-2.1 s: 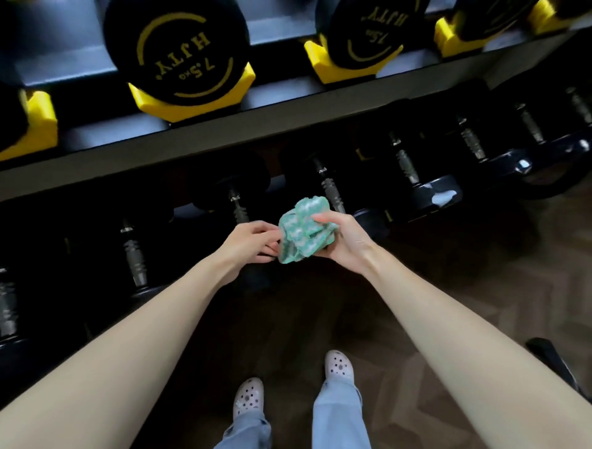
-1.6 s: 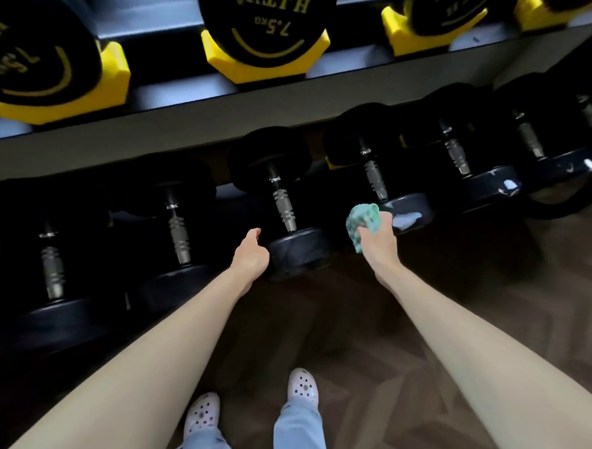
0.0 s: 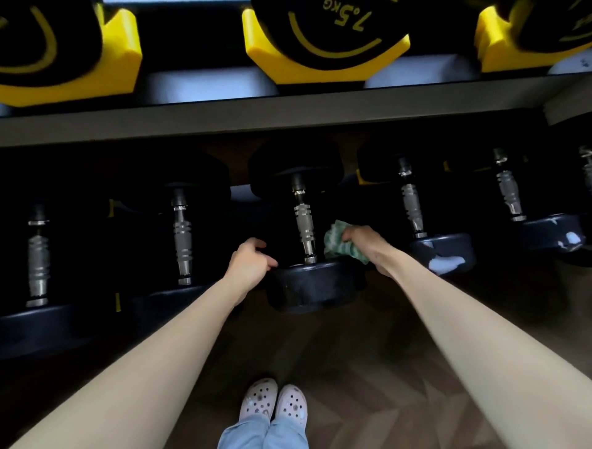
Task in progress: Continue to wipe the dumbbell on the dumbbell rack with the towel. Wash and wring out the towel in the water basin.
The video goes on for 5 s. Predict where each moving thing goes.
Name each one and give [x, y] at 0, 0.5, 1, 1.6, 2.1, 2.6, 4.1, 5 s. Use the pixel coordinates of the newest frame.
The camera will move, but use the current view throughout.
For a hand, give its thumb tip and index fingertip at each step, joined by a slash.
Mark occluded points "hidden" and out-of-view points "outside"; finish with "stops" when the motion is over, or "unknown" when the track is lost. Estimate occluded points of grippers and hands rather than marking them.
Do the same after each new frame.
green and white zigzag towel: [341, 242] [302, 248] [274, 268] [294, 302] [339, 305] outside outside outside
left hand: [260, 262]/[265, 246] [242, 255]/[249, 242] [233, 260]/[246, 244] [246, 280]/[258, 259] [264, 287]/[274, 267] [572, 279]/[553, 264] outside outside
right hand: [343, 235]/[342, 235] [303, 239]/[309, 234] [271, 263]/[267, 268] [308, 330]/[297, 322] [356, 324]/[343, 316] outside outside outside

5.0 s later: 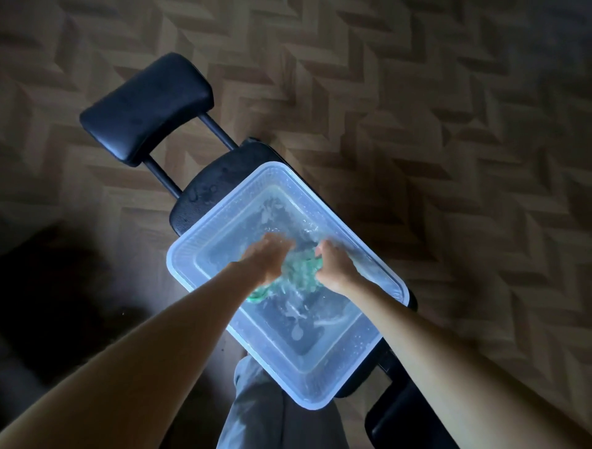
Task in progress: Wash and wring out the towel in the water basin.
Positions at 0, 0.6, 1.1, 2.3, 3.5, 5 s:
green and white zigzag towel: [296, 273] [289, 266] [285, 267] [292, 266] [289, 294] [264, 233]
left hand: [272, 255]/[291, 238] [283, 228]/[273, 238] [275, 268]/[267, 263] [261, 271]/[271, 266] [276, 259]/[287, 259] [250, 248]/[250, 228]
right hand: [322, 270]/[317, 256] [310, 238]/[330, 257] [284, 281]/[284, 292] [312, 283]/[305, 277] [287, 284]/[298, 282] [270, 253]/[277, 237]

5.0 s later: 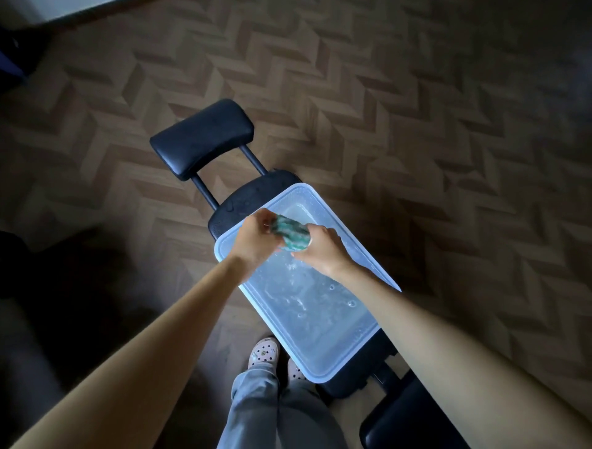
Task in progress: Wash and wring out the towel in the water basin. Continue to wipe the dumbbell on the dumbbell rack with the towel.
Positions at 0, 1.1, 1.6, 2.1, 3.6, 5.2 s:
green and white zigzag towel: [291, 233] [311, 237] [308, 244] [309, 251] [289, 226] outside
left hand: [280, 242]/[283, 226] [282, 240]/[310, 220] [302, 243]/[309, 233] [300, 256]/[304, 257] [265, 222]/[263, 211] outside
right hand: [293, 249]/[299, 239] [296, 257]/[306, 248] [303, 267]/[313, 251] [316, 247]/[310, 246] [288, 243]/[282, 224] outside

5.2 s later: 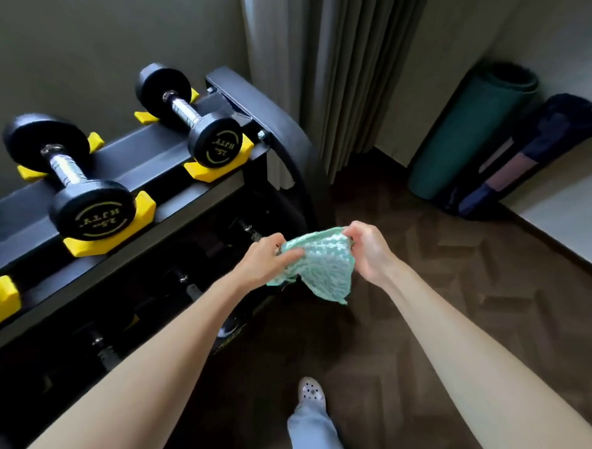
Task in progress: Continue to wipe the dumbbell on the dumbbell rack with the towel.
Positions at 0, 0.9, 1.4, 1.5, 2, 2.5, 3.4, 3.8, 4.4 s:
green and white zigzag towel: [319, 263] [344, 240] [338, 248] [331, 248] [300, 250] [283, 262] [303, 285] [305, 292] [284, 276]
left hand: [304, 249]/[287, 258] [326, 217]/[304, 199] [260, 238]/[258, 234] [257, 250]/[255, 245] [260, 274]/[247, 265] [242, 272]/[251, 264] [245, 275]/[246, 274] [262, 264]/[273, 275] [255, 271]/[262, 279]

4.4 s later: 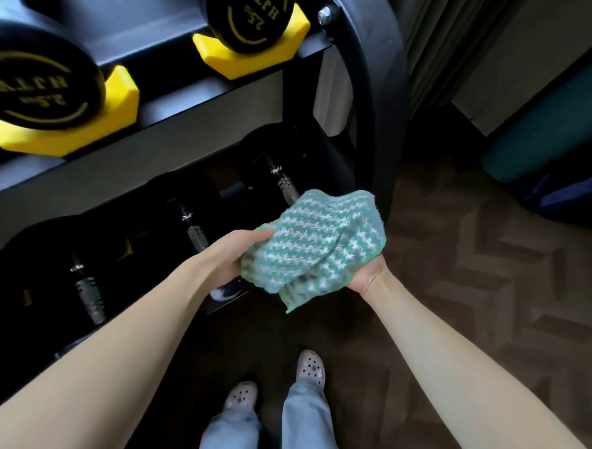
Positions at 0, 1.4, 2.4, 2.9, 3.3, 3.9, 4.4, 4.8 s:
green and white zigzag towel: [314, 245] [248, 244] [196, 274] [189, 287] [213, 283] [231, 275] [229, 282] [224, 269]
left hand: [276, 229]/[282, 241] [236, 222]/[232, 214] [159, 265]/[162, 270] [154, 279]/[142, 290] [170, 274]/[172, 283] [174, 240]/[193, 240] [159, 268]/[177, 272] [178, 252]/[189, 258]
right hand: [351, 218]/[322, 223] [267, 261]/[259, 261] [190, 301]/[195, 273] [205, 338]/[197, 322] [258, 313]/[253, 290] [309, 265]/[290, 274] [314, 308]/[284, 301] [283, 287]/[269, 284]

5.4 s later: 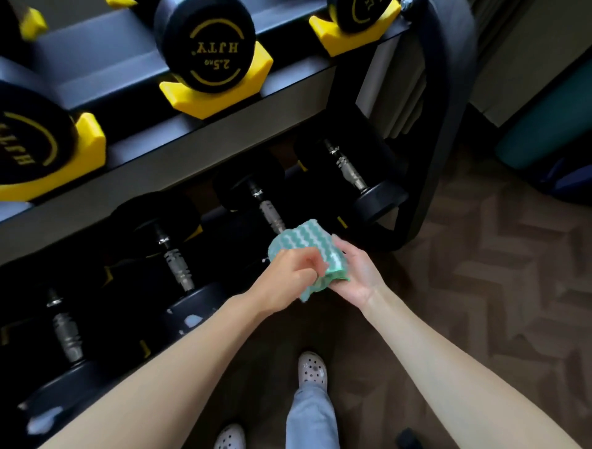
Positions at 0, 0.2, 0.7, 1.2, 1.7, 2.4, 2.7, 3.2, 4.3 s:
green and white zigzag towel: [310, 252] [301, 262] [250, 303] [191, 287] [183, 314] [256, 346] [228, 327] [220, 344] [231, 312]
left hand: [313, 278]/[324, 276] [227, 275]/[246, 270] [142, 301]/[147, 301] [130, 297]/[146, 298] [128, 292]/[144, 296] [140, 294]/[145, 297] [188, 304]/[197, 293] [198, 314]/[206, 319] [146, 333]/[165, 306]
right hand: [327, 237]/[308, 239] [308, 262]/[305, 249] [248, 294]/[254, 286] [184, 298]/[184, 278] [205, 335]/[167, 334] [263, 324]/[247, 328] [244, 324]/[233, 298] [239, 321]/[224, 333] [210, 337]/[229, 298]

